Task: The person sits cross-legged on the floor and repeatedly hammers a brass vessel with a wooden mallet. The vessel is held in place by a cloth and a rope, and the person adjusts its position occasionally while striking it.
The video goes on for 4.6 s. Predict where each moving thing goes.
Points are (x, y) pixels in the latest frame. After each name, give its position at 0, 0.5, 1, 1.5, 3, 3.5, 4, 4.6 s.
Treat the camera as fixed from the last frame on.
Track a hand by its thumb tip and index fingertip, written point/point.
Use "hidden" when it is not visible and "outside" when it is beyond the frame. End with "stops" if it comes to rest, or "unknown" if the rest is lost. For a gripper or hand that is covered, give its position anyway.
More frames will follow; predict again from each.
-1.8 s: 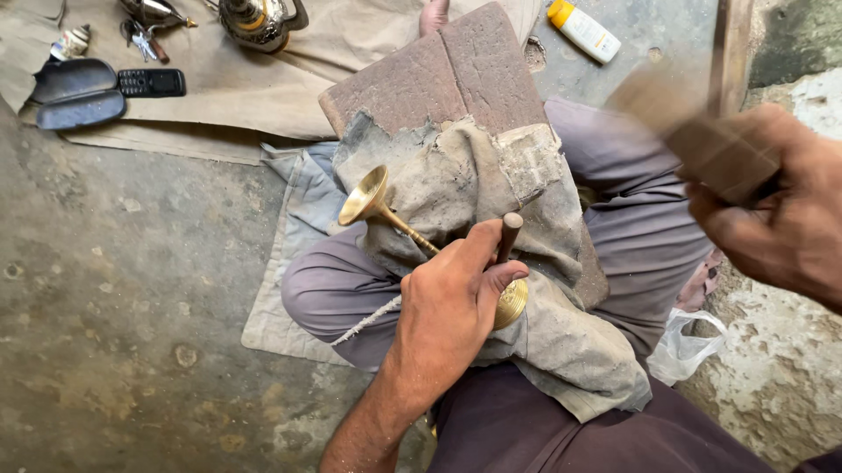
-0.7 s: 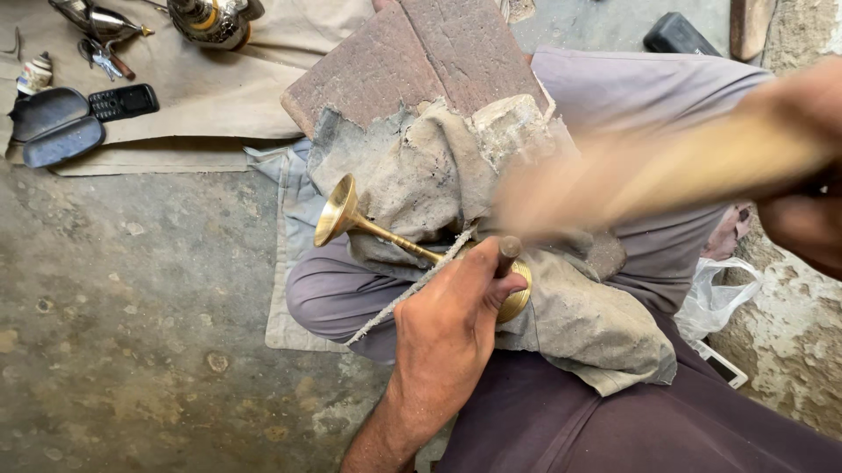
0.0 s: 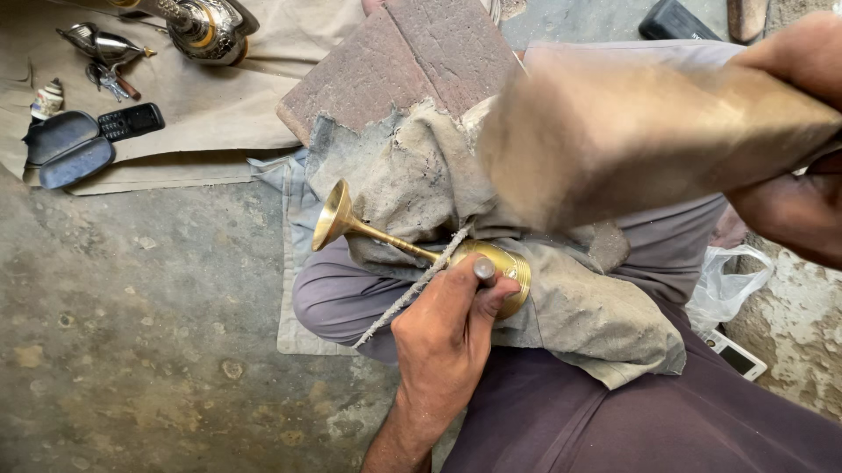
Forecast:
wooden mallet stick: (651, 138) (576, 246) (538, 262) (529, 324) (507, 184) (702, 106) (500, 175) outside
metal engraving chisel: (484, 272) hidden hidden hidden (413, 328) (426, 274) (438, 265) (469, 223)
left hand: (505, 286)/(488, 262) (485, 308)/(481, 288) (475, 308)/(462, 290) (479, 330)/(465, 302) (445, 323)/(434, 311) (464, 267)/(429, 262) (470, 256)/(433, 246) (503, 241)/(461, 205)
right hand: (726, 167)/(707, 99) (699, 182)/(667, 118) (655, 209)/(671, 163) (628, 252)/(634, 186) (530, 263)/(540, 209) (646, 227)/(661, 157) (624, 106)/(576, 36) (743, 74)/(689, 15)

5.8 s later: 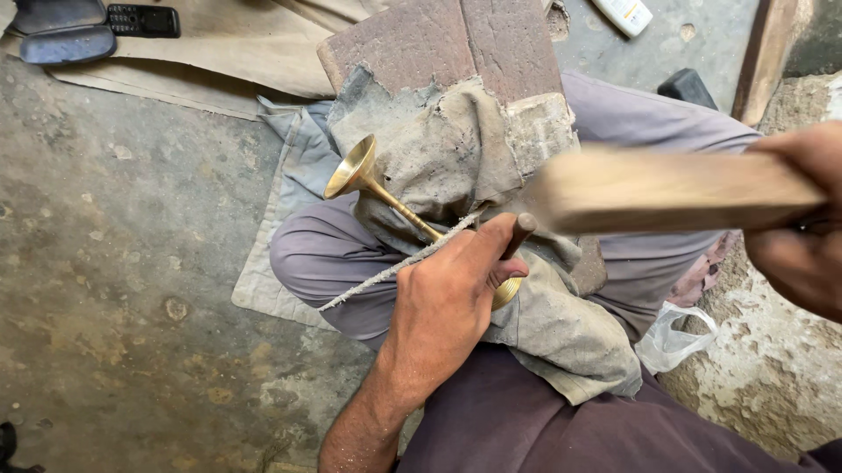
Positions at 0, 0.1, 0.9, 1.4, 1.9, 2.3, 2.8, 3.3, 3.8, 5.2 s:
wooden mallet stick: (678, 191) (736, 124) (722, 223) (722, 202) (681, 123) (596, 137) (560, 150) (532, 144) (527, 199) (623, 225)
metal engraving chisel: (518, 235) (520, 240) (521, 260) (446, 266) (446, 251) (463, 249) (462, 251) (462, 253) hidden hidden
left hand: (521, 265)/(515, 217) (524, 270)/(513, 220) (514, 277)/(519, 237) (469, 270)/(458, 256) (482, 265)/(454, 238) (492, 256)/(472, 238) (484, 258)/(466, 241) (486, 257)/(468, 240) (494, 269)/(474, 254) (518, 279)/(491, 272)
right hand: (743, 205)/(739, 189) (747, 210)/(743, 192) (771, 227)/(765, 202) (802, 224)/(788, 192) (783, 162)/(744, 127) (761, 90)/(690, 59) (738, 89)/(670, 51) (713, 104)/(662, 78) (708, 139)/(667, 121) (810, 206)/(768, 143)

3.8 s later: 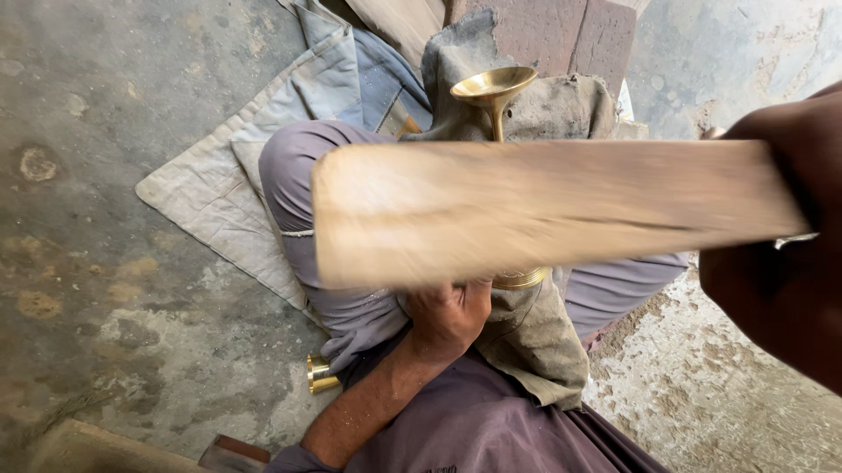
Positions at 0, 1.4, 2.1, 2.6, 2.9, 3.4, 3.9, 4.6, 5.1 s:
wooden mallet stick: (559, 206) (603, 264) (602, 291) (711, 192) (737, 154) (624, 190) (613, 202) (641, 213) (684, 205)
metal engraving chisel: hidden hidden hidden (507, 200) (497, 203) (506, 210) (524, 214) (548, 211) (552, 228)
left hand: (498, 259)/(480, 240) (497, 280)/(475, 266) (519, 289)/(506, 262) (532, 226)/(508, 184) (524, 226)/(499, 186) (530, 228)/(505, 187) (542, 232)/(530, 186) (553, 244)/(546, 196) (542, 259)/(546, 218)
right hand: (727, 210)/(717, 181) (740, 291)/(740, 234) (706, 294)/(747, 245) (714, 244)/(749, 206) (682, 212)/(703, 168) (700, 220)/(701, 165) (682, 236)/(687, 186) (671, 258)/(678, 223) (667, 274)/(669, 241)

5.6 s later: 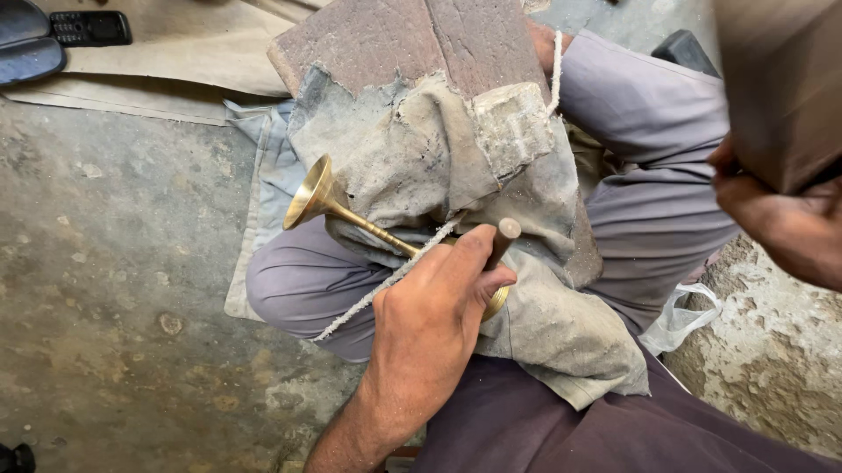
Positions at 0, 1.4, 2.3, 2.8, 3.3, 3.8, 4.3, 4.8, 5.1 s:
wooden mallet stick: (783, 85) (713, 259) (752, 285) (709, 71) (586, 133) (563, 172) (580, 164) (605, 254) (590, 196)
metal engraving chisel: (503, 242) (522, 284) (434, 323) (439, 264) (444, 254) (457, 255) (469, 256) (446, 265) (452, 269)
left hand: (512, 275)/(495, 230) (504, 306)/(509, 268) (460, 306)/(448, 296) (471, 274)/(436, 245) (474, 261)/(446, 244) (472, 260)/(464, 251) (488, 261)/(474, 244) (486, 273)/(479, 258) (506, 258)/(494, 238)
right hand: (745, 176)/(735, 138) (758, 209)/(754, 185) (817, 233)/(807, 213) (831, 136)/(804, 119) (784, 79)/(742, 73) (756, 79)/(723, 77) (761, 112)/(735, 107) (789, 150)/(762, 145) (796, 170)/(770, 163)

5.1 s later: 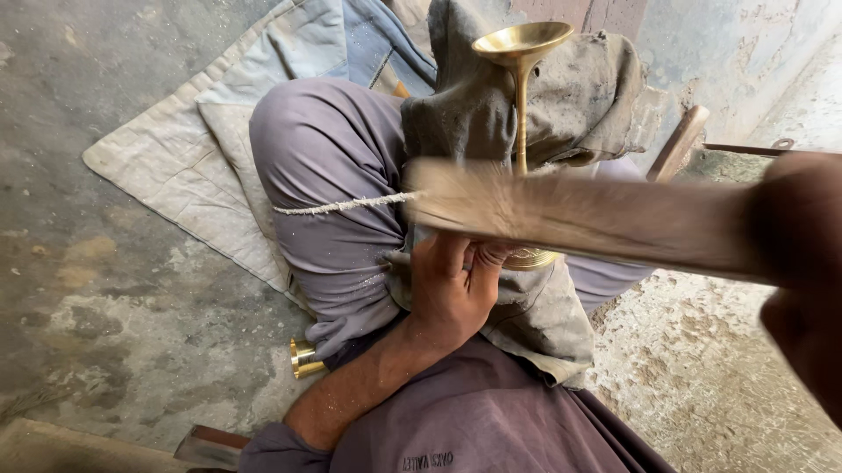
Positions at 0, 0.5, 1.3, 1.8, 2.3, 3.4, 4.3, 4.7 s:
wooden mallet stick: (599, 217) (563, 303) (543, 269) (532, 346) (557, 381) (640, 227) (569, 204) (552, 195)
metal engraving chisel: (472, 224) (472, 235) (471, 246) (470, 253) (479, 263) (456, 197) (469, 220) (474, 229)
left hand: (506, 240)/(495, 221) (497, 250)/(493, 229) (508, 248)/(491, 225) (507, 255)/(492, 240) (524, 286)/(540, 250) (489, 224)/(467, 195) (502, 230)/(492, 210) (492, 242)/(482, 218)
right hand: (755, 242)/(742, 232) (740, 257)/(734, 250) (715, 271)/(722, 262) (694, 269)/(708, 260) (680, 260)/(698, 253) (596, 260)/(618, 247) (662, 200)/(680, 134) (670, 217)/(698, 153)

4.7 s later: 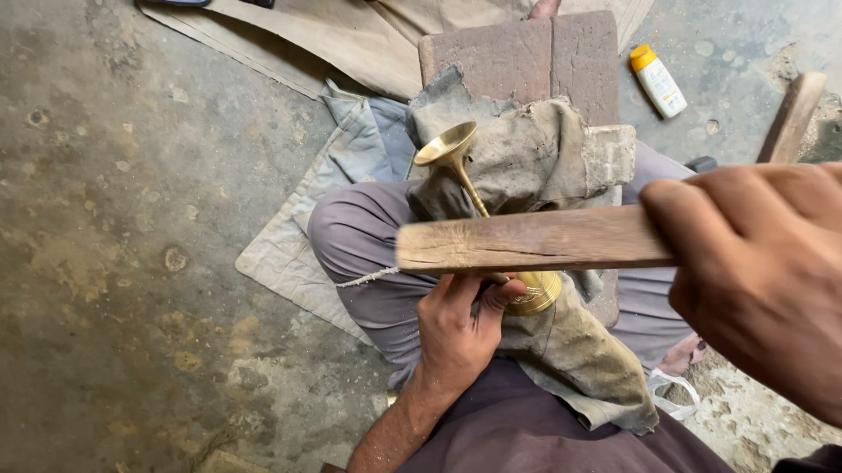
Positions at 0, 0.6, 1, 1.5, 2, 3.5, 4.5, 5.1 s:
wooden mallet stick: (546, 239) (539, 233) (548, 253) (584, 313) (544, 215) (620, 160) (633, 159) (611, 227)
metal engraving chisel: (497, 277) (471, 282) (452, 286) (428, 291) (453, 278) (513, 224) (496, 254) (496, 289)
brass goblet: (483, 210) (483, 210) (483, 210) (483, 210) (491, 228) (492, 219) stops
left hand: (518, 286)/(502, 266) (514, 282)/(503, 268) (516, 284)/(507, 268) (469, 289)/(452, 271) (484, 291)/(466, 267) (541, 250)/(510, 203) (530, 267)/(496, 245) (525, 280)/(495, 263)
right hand: (685, 238)/(675, 176) (706, 225)/(675, 169) (687, 227)/(656, 164) (667, 276)/(669, 239) (535, 287)/(542, 222) (731, 164)/(729, 117) (766, 170)/(735, 117) (767, 200)/(737, 147)

